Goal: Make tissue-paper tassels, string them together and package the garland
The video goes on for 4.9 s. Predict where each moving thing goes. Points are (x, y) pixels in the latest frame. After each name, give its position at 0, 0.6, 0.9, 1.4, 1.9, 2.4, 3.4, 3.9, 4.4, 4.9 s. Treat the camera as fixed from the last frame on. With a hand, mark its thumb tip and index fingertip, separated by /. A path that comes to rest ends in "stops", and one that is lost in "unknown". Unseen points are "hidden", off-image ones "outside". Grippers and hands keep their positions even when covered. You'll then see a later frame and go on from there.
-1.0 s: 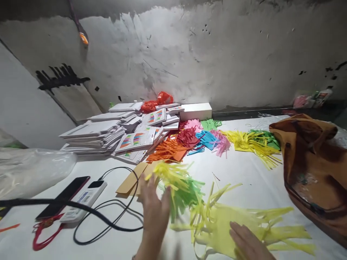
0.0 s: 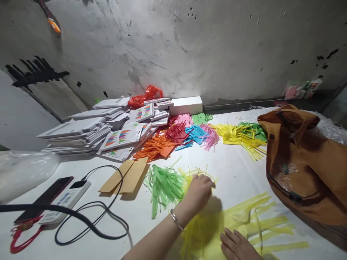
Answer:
yellow tissue tassel: (193, 181) (127, 177) stops
yellow fringed tissue sheet: (225, 227) (223, 229) (217, 235) (220, 233) (215, 233) (215, 236) (213, 242) (211, 241) (212, 245) (216, 246)
left hand: (206, 184)/(210, 186) (216, 246)/(222, 236) (203, 241)/(206, 243) (198, 226)/(200, 228) (203, 228)/(208, 221) (197, 231)/(201, 239) (202, 234)/(203, 242) (199, 231)/(204, 236) (203, 235)/(204, 241) (200, 233)/(203, 238)
right hand: (233, 252)/(222, 247) (232, 255)/(220, 248) (234, 246)/(226, 246) (230, 224)/(227, 217) (229, 240)/(217, 234) (231, 229)/(226, 236) (227, 236)/(219, 241) (220, 236)/(212, 237) (220, 235)/(215, 241) (227, 235)/(227, 242)

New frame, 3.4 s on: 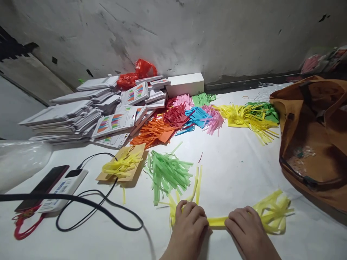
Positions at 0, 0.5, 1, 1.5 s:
right hand: (234, 224)/(225, 227) (228, 224)/(218, 223) (227, 223)/(221, 227) (234, 221)/(233, 227)

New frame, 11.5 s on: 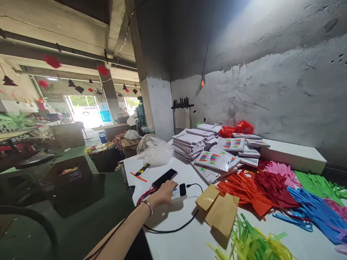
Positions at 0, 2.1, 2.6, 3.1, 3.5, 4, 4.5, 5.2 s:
stack of pink fringed tissue: (337, 209) (337, 209) outside outside outside outside outside outside
left hand: (173, 201)/(178, 188) (214, 184)/(215, 177) outside unknown

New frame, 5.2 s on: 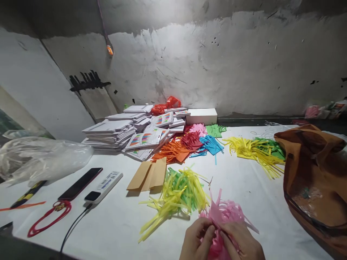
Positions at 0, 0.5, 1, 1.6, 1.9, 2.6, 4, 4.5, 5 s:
stack of pink fringed tissue: (222, 224) (220, 221) (220, 221) (220, 222) (221, 223) (222, 223) (225, 138) (234, 128) (236, 139)
left hand: (213, 227)/(218, 231) (214, 234)/(219, 237) (220, 235)/(219, 235) (215, 225)/(215, 233) (216, 229)/(216, 236) (208, 240)/(214, 240) (227, 123)/(226, 122) (232, 131)/(230, 129) (261, 209)/(272, 196)

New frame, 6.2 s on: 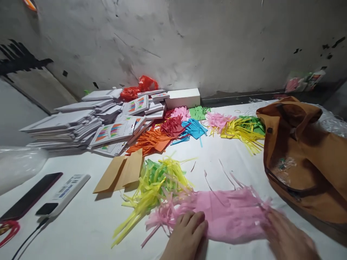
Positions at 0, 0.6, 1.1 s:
pink fringed tissue sheet: (222, 214) (214, 215) (215, 219)
left hand: (202, 233)/(208, 224) (202, 239)/(208, 232) (200, 240)/(208, 240)
right hand: (263, 229)/(263, 212) (235, 238)/(220, 233) (228, 238)/(226, 246)

